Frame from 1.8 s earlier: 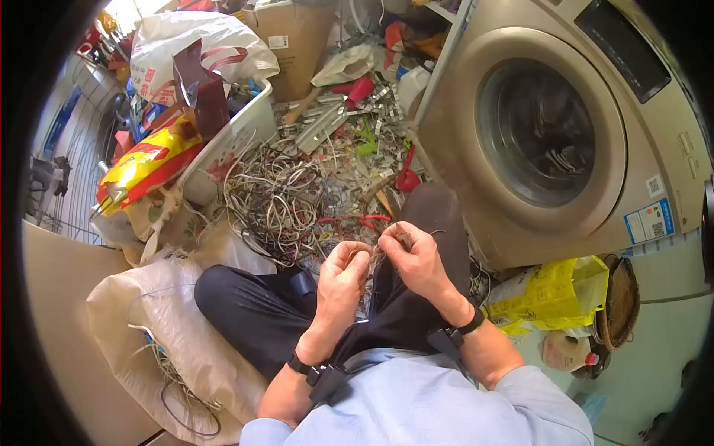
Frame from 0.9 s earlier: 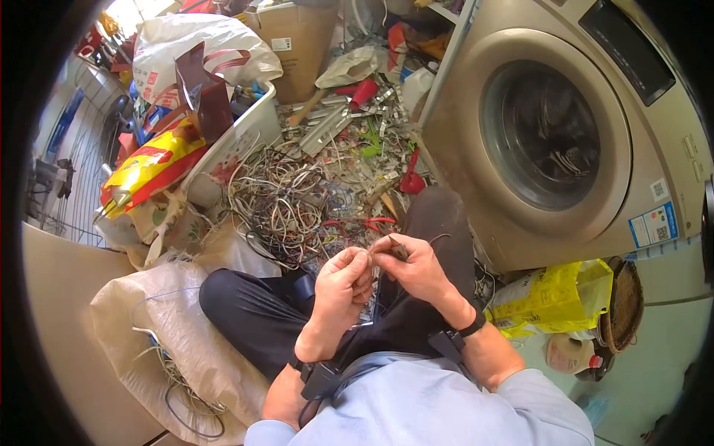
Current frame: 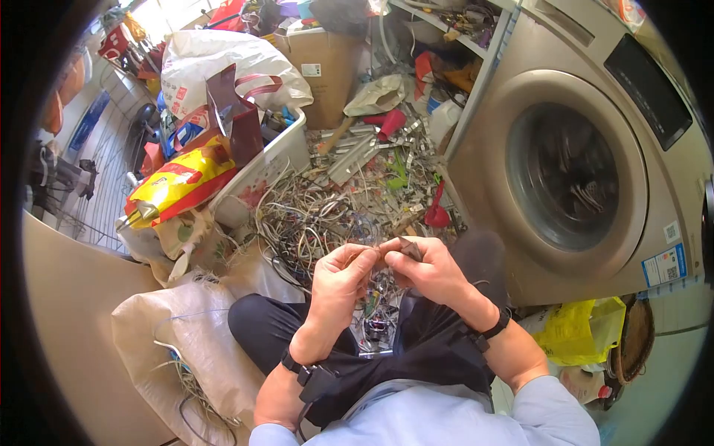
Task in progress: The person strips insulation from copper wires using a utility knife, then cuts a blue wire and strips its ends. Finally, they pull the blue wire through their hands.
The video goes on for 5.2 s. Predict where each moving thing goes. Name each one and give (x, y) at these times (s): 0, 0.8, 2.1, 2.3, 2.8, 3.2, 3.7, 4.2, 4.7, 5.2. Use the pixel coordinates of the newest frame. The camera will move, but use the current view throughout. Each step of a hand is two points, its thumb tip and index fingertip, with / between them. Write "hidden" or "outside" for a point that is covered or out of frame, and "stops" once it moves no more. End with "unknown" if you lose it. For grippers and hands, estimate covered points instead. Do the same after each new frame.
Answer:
grey utility knife: (409, 252) (395, 181) (410, 160) (402, 167) (380, 169) (378, 174) (382, 182) (391, 172) (380, 169) (405, 149)
thin grey wire insulation: (379, 252) (364, 183) (382, 172) (371, 168) (350, 176) (349, 179) (348, 177) (357, 168) (361, 180) (350, 175)
left hand: (372, 251)/(374, 253) (353, 176)/(355, 178) (375, 183)/(372, 187) (357, 180)/(359, 184) (340, 177)/(343, 183) (340, 178)/(343, 187) (335, 175)/(339, 183) (336, 172)/(339, 179) (361, 188)/(363, 196) (341, 175)/(345, 187)
right hand: (386, 259)/(380, 257) (376, 191)/(376, 189) (393, 157)/(393, 161) (384, 153)/(384, 158) (358, 174)/(354, 175) (356, 176)/(353, 178) (359, 177)/(354, 179) (370, 156)/(368, 171) (361, 172)/(366, 175) (383, 147)/(380, 154)

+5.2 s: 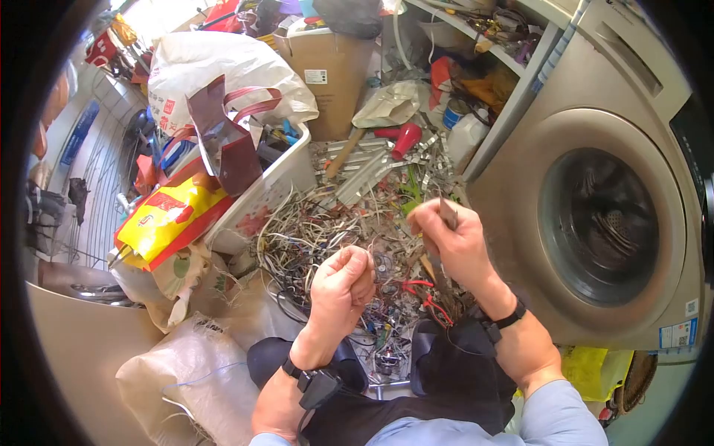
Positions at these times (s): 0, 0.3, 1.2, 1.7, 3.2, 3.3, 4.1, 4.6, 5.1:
grey utility knife: (446, 219) (409, 254) (418, 242) (423, 244) (385, 275) (383, 275) (433, 207) (460, 206) (527, 220)
thin grey wire insulation: (374, 251) (373, 253) (371, 249) (372, 251) (356, 284) (357, 284) (416, 259) (428, 238) (481, 259)
bare copper wire bundle: hidden hidden (345, 243) (341, 247) (340, 269) (341, 271) hidden hidden hidden
left hand: (362, 252)/(368, 267) (357, 248)/(367, 265) (334, 235)/(340, 248) (324, 237)/(328, 257) (330, 242)/(338, 258) (330, 241)/(340, 256) (398, 288)/(397, 302) (356, 272)/(358, 283) (377, 336)/(370, 344)
right hand: (418, 216)/(413, 222) (384, 264)/(379, 258) (390, 251)/(391, 256) (395, 252)/(397, 255) (371, 290)/(360, 276) (367, 290)/(359, 280) (415, 188)/(411, 197) (460, 167)/(449, 174) (531, 182)/(520, 188)

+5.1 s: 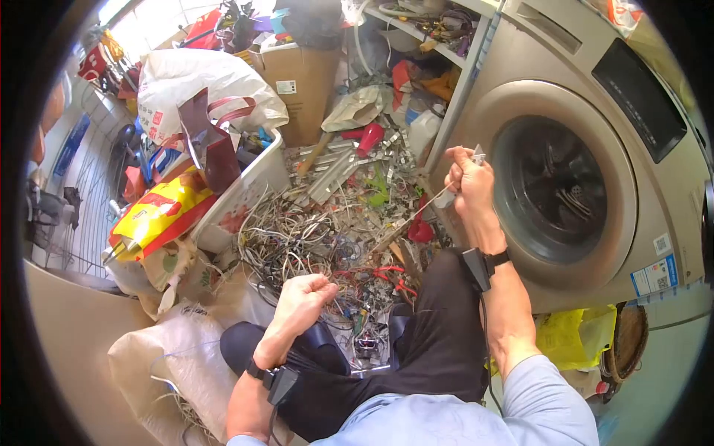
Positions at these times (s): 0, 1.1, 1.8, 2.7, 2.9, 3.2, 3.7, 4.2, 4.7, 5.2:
grey utility knife: (460, 180) (450, 269) (406, 297) (400, 298) (405, 293) (410, 303) (418, 292) (417, 294) (405, 290) (395, 299)
thin grey wire insulation: (417, 213) (408, 297) (366, 311) (363, 306) (372, 303) (386, 299) (392, 293) (379, 302) (381, 311) (377, 322)
bare copper wire bundle: hidden (342, 308) (342, 320) (339, 311) (337, 314) (338, 310) (347, 320) (352, 326) (371, 324) (367, 327)
left hand: (335, 289)/(330, 299) (337, 291)/(329, 310) (329, 301)/(336, 316) (316, 292)/(332, 316) (318, 295)/(334, 319) (314, 293)/(331, 319) (325, 303)/(337, 329) (334, 306)/(345, 321) (371, 313)/(374, 308) (372, 318)/(373, 315)
right hand: (458, 147)/(449, 153) (423, 273)/(416, 269) (376, 309)/(374, 309) (374, 305)/(372, 310) (376, 298)/(375, 300) (409, 265)/(403, 272) (421, 251)/(414, 257) (404, 273)/(401, 280) (386, 288)/(387, 292) (373, 306)/(375, 309)

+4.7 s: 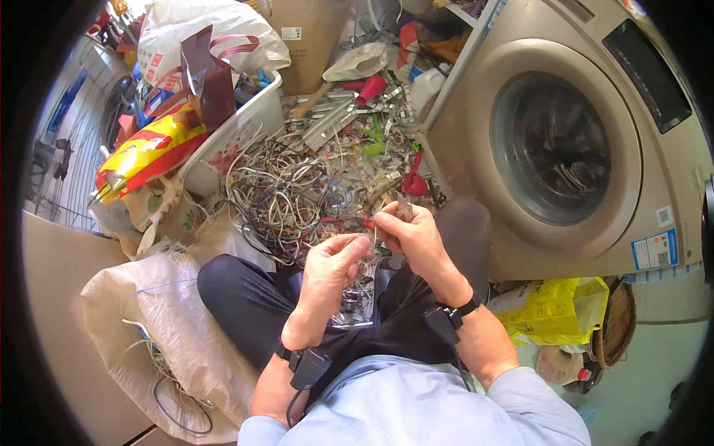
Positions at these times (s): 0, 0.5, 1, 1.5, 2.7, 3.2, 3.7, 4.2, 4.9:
grey utility knife: (402, 219) (389, 229) (395, 227) (398, 227) (394, 223) (496, 174) (536, 202) (539, 230) (530, 241)
thin grey wire insulation: (374, 241) (368, 254) (367, 249) (368, 245) (369, 231) (439, 203) (487, 216) (481, 237) (479, 246)
bare copper wire bundle: (361, 255) (356, 259) (350, 257) hidden (335, 246) (274, 278) (281, 238) (242, 235) (207, 213)
left hand: (362, 241)/(366, 238) (363, 248)/(364, 246) (357, 247)/(357, 244) (365, 252)/(370, 250) (334, 244)/(340, 248) (250, 253)/(255, 256) (271, 234)/(273, 258) (216, 220)/(222, 238) (179, 205)/(189, 201)
right hand: (381, 214)/(381, 220) (365, 235)/(367, 239) (375, 224)/(375, 236) (370, 228)/(371, 233) (393, 189)/(398, 203) (508, 141)/(507, 150) (540, 170)/(538, 183) (543, 202)/(539, 212) (539, 214)/(537, 226)

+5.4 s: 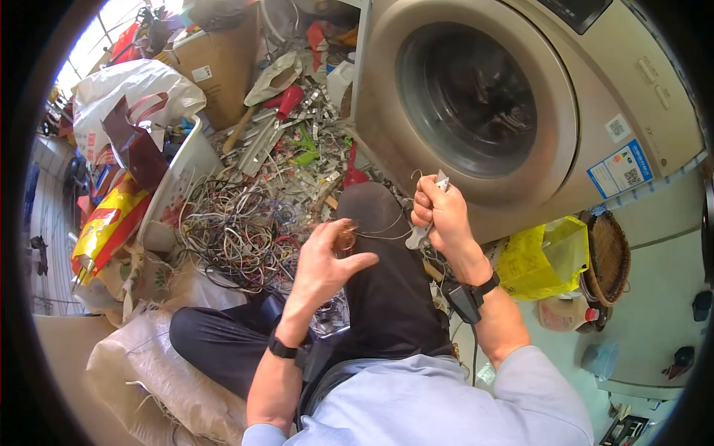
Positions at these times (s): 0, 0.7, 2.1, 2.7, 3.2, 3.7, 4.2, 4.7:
grey utility knife: (428, 211) (437, 214) (390, 228) (407, 236) (446, 232) (438, 229) (429, 226) (418, 223)
thin grey wire insulation: (390, 231) (384, 226) (345, 206) (360, 225) (389, 221) (378, 228) (357, 232) (371, 216)
bare copper wire bundle: (345, 239) (321, 231) (346, 249) (315, 246) (232, 262) (288, 248) (327, 236) (331, 234)
left hand: (370, 258)/(348, 220) (306, 218)/(313, 219) (340, 228)/(348, 228) (309, 232)/(313, 247) (210, 243)/(215, 256) (280, 238)/(284, 242) (324, 232)/(327, 235) (333, 237)/(330, 238)
right hand: (424, 178)/(425, 188) (440, 181)/(438, 194) (368, 233)/(368, 228) (379, 226)/(379, 228) (432, 208)/(436, 214) (426, 223)/(426, 224) (378, 244)/(377, 222) (403, 219)/(406, 216)

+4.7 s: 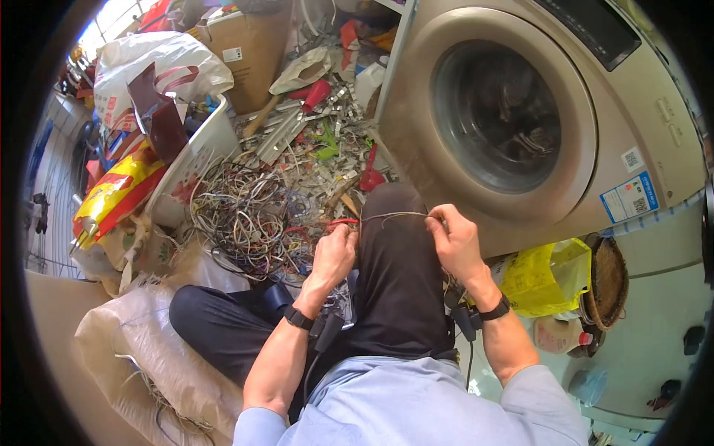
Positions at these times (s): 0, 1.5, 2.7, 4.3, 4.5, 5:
grey utility knife: (443, 226) (454, 226) (391, 259) (133, 369) (107, 398) (271, 226)
thin grey wire insulation: (396, 215) (402, 224) (367, 222) (94, 375) hidden hidden
bare copper wire bundle: (353, 229) (238, 241) (310, 220) hidden hidden (250, 243)
left hand: (355, 231)/(350, 232) (239, 246)/(240, 250) (303, 221)/(309, 235) (243, 277)/(250, 264) (224, 280)/(232, 260) (241, 242)/(251, 241)
right hand: (429, 221)/(433, 218) (440, 216)/(440, 218) (383, 218)/(372, 231) (105, 347)/(114, 348) (89, 396)/(96, 392) (240, 190)/(241, 199)

